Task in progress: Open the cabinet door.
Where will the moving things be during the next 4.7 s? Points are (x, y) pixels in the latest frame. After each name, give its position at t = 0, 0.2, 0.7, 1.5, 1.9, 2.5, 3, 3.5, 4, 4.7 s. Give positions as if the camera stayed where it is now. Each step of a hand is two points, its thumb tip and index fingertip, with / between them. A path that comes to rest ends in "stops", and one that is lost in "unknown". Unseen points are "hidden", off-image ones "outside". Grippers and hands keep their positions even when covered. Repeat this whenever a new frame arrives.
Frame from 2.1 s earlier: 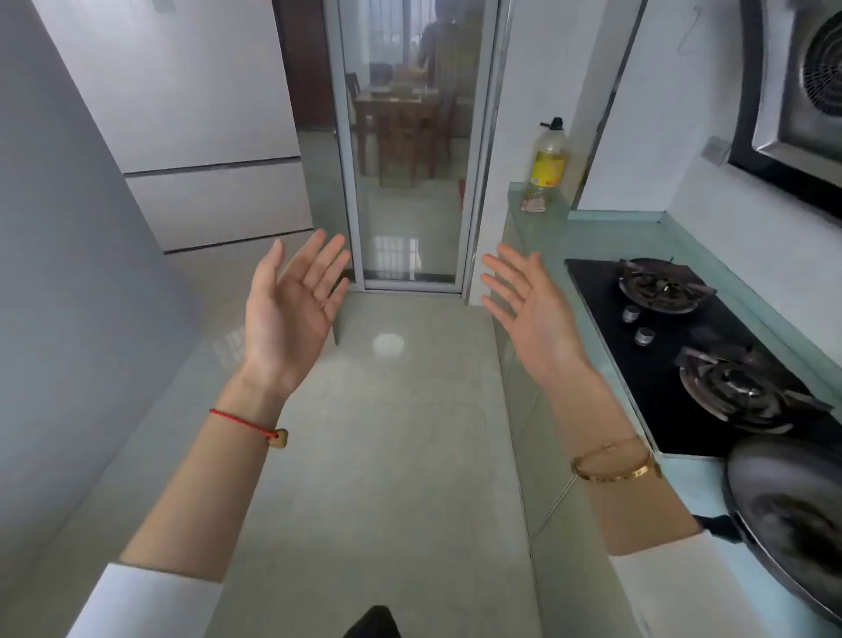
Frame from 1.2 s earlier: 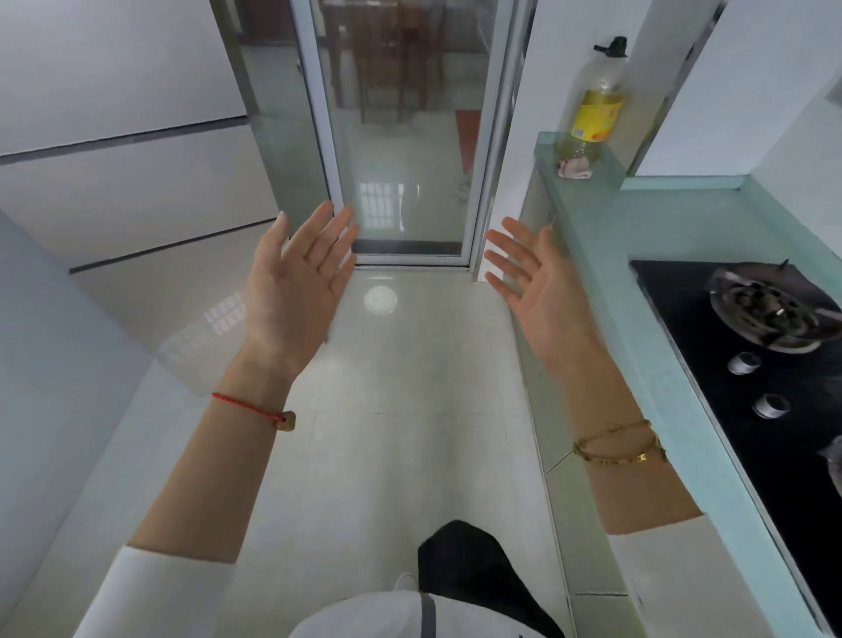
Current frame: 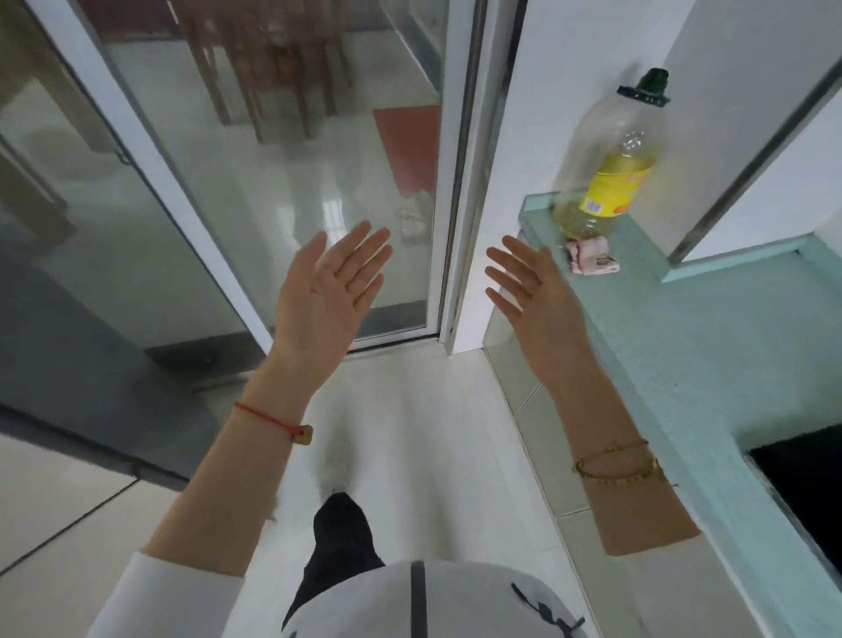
olive-green cabinet door: (508, 349) (508, 349) (508, 349) (508, 349) (508, 349) (519, 314) (497, 330) (457, 324) (443, 308) (438, 301)
left hand: (328, 234)/(373, 226) (353, 164)/(396, 173) (452, 127)/(486, 148) (536, 231)/(542, 248) (543, 284)/(548, 288) (559, 316)/(572, 305) (517, 325)/(538, 307) (444, 307)/(452, 284) (422, 300)/(413, 270) (411, 284)/(408, 260)
right hand: (540, 247)/(501, 239) (525, 206)/(497, 197) (571, 226)/(558, 211) (594, 275)/(595, 269) (568, 311)/(573, 307) (560, 338)/(576, 329) (535, 332)/(543, 318) (456, 300)/(457, 292) (420, 271)/(421, 253) (412, 263)/(417, 242)

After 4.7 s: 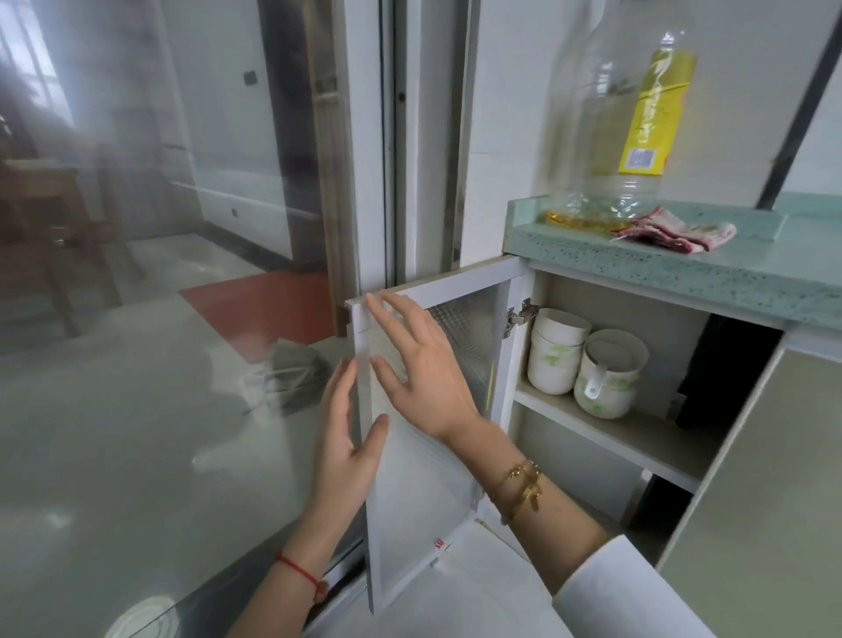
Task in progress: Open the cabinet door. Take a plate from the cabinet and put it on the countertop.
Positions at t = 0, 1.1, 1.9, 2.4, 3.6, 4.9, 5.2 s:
olive-green cabinet door: (434, 441) (367, 486) stops
olive-green cabinet door: (776, 513) outside outside hidden outside stops
blue and white floral plate: hidden hidden (770, 606) (770, 606) (770, 606) (724, 580) (730, 588)
left hand: (382, 412)/(357, 359) (777, 404)/(766, 377) outside unknown
right hand: (378, 352)/(376, 296) (837, 381)/outside outside unknown

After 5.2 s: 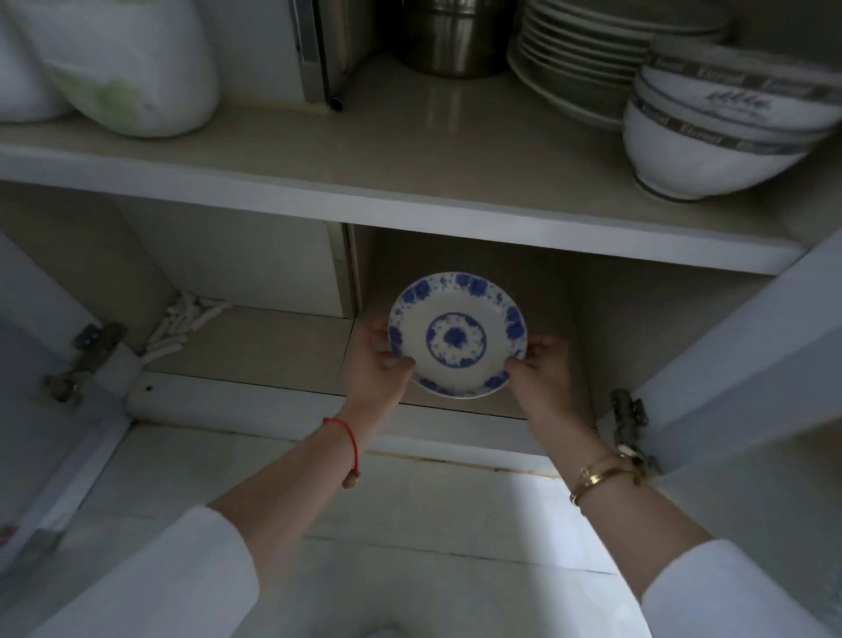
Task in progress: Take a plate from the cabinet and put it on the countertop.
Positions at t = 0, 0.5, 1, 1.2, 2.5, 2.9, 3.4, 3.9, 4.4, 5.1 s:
blue and white floral plate: (457, 335) (486, 369) hidden hidden hidden hidden hidden hidden hidden hidden
left hand: (415, 359)/(399, 332) (379, 411)/(358, 329) unknown
right hand: (502, 362)/(523, 342) (591, 430)/(613, 365) unknown

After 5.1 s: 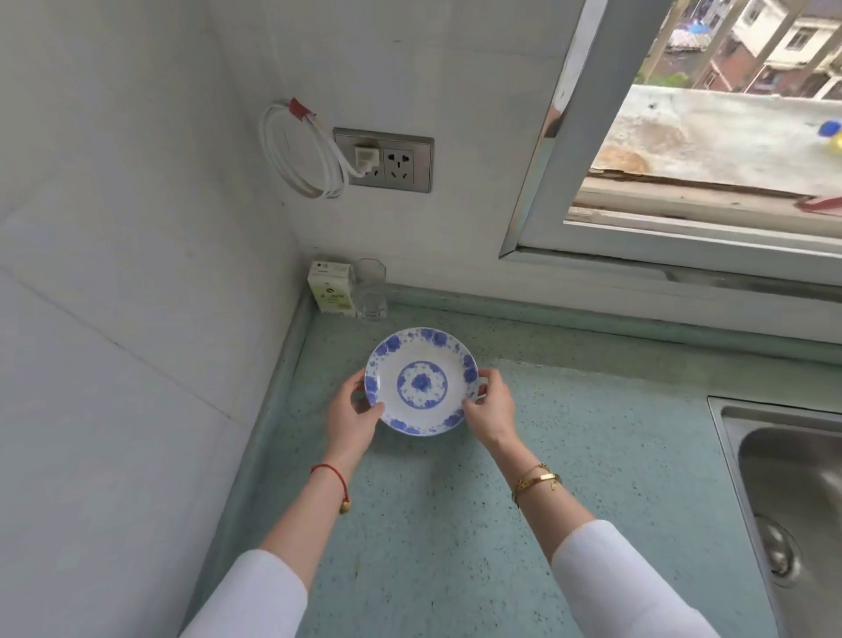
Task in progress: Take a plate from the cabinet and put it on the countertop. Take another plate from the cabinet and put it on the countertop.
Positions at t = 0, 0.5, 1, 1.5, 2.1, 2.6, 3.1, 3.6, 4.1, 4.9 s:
left hand: (382, 405)/(366, 374) (385, 403)/(361, 372) (372, 462)/(344, 418) unknown
right hand: (468, 401)/(475, 376) (462, 396)/(484, 374) (496, 420)/(488, 385) outside unknown

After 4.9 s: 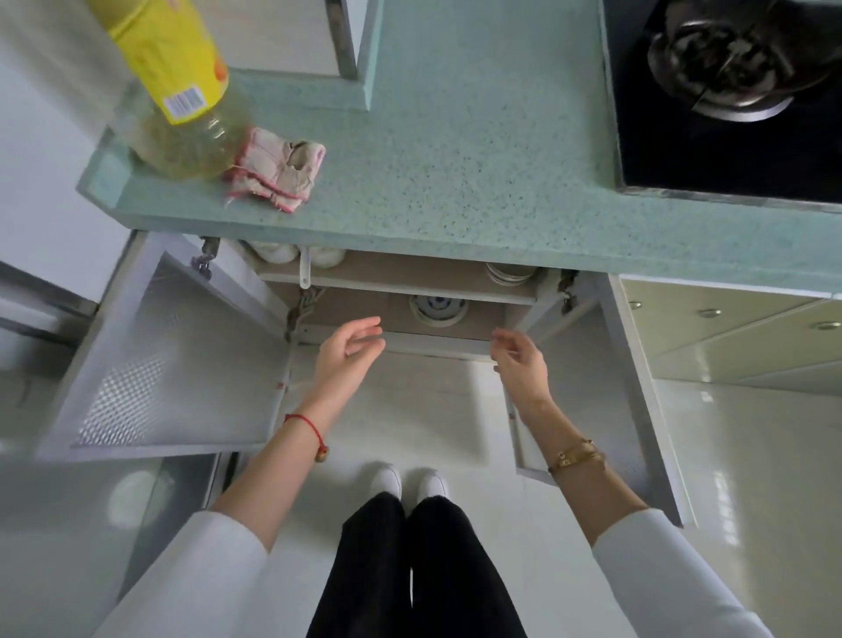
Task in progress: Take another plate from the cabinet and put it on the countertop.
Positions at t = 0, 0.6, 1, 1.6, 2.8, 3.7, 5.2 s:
blue and white floral plate: (438, 305) (438, 305) (439, 300) (435, 305) (559, 323) hidden hidden
left hand: (383, 344)/(381, 323) (415, 317)/(407, 306) (423, 308)/(420, 297) (421, 316)/(422, 307) (469, 327)/(475, 280) outside outside
right hand: (495, 344)/(490, 334) (469, 324)/(468, 322) (463, 304)/(465, 301) (454, 314)/(459, 306) (621, 394)/(657, 351) unknown

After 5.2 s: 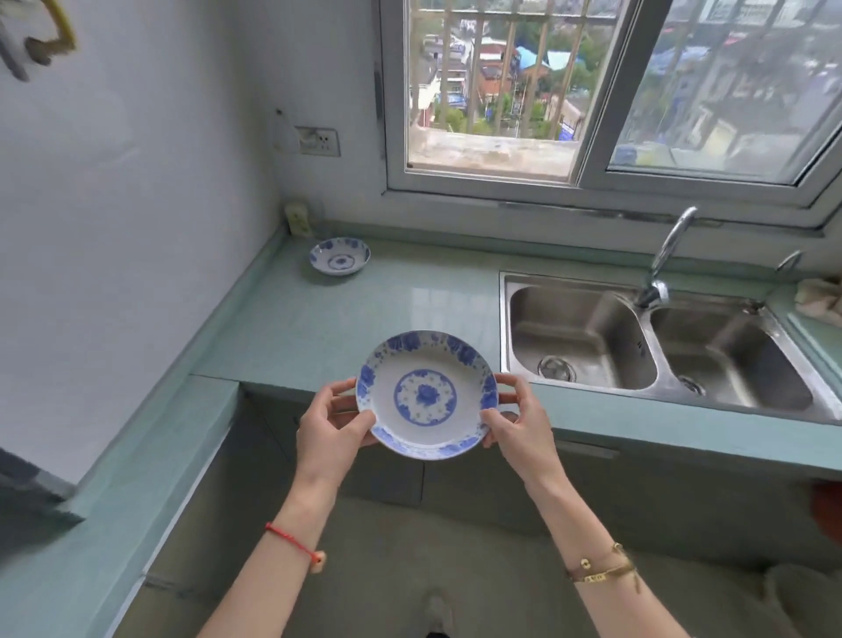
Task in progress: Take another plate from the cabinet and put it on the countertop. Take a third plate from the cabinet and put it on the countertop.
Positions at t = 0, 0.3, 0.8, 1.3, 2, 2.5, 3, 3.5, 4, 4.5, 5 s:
blue and white floral plate: (426, 395) (425, 298) (419, 250) (419, 265) (419, 266) (420, 265) (420, 265) hidden hidden hidden hidden
left hand: (370, 416)/(362, 386) (387, 312)/(378, 292) (391, 255)/(387, 245) (396, 269)/(390, 262) (395, 268)/(383, 262) (346, 246)/(340, 235) (317, 409)/(287, 403) outside unknown
right hand: (481, 410)/(487, 379) (468, 310)/(469, 289) (446, 259)/(449, 248) (438, 269)/(447, 261) (445, 269)/(457, 265) (394, 238)/(388, 236) (359, 323)/(344, 324) outside unknown

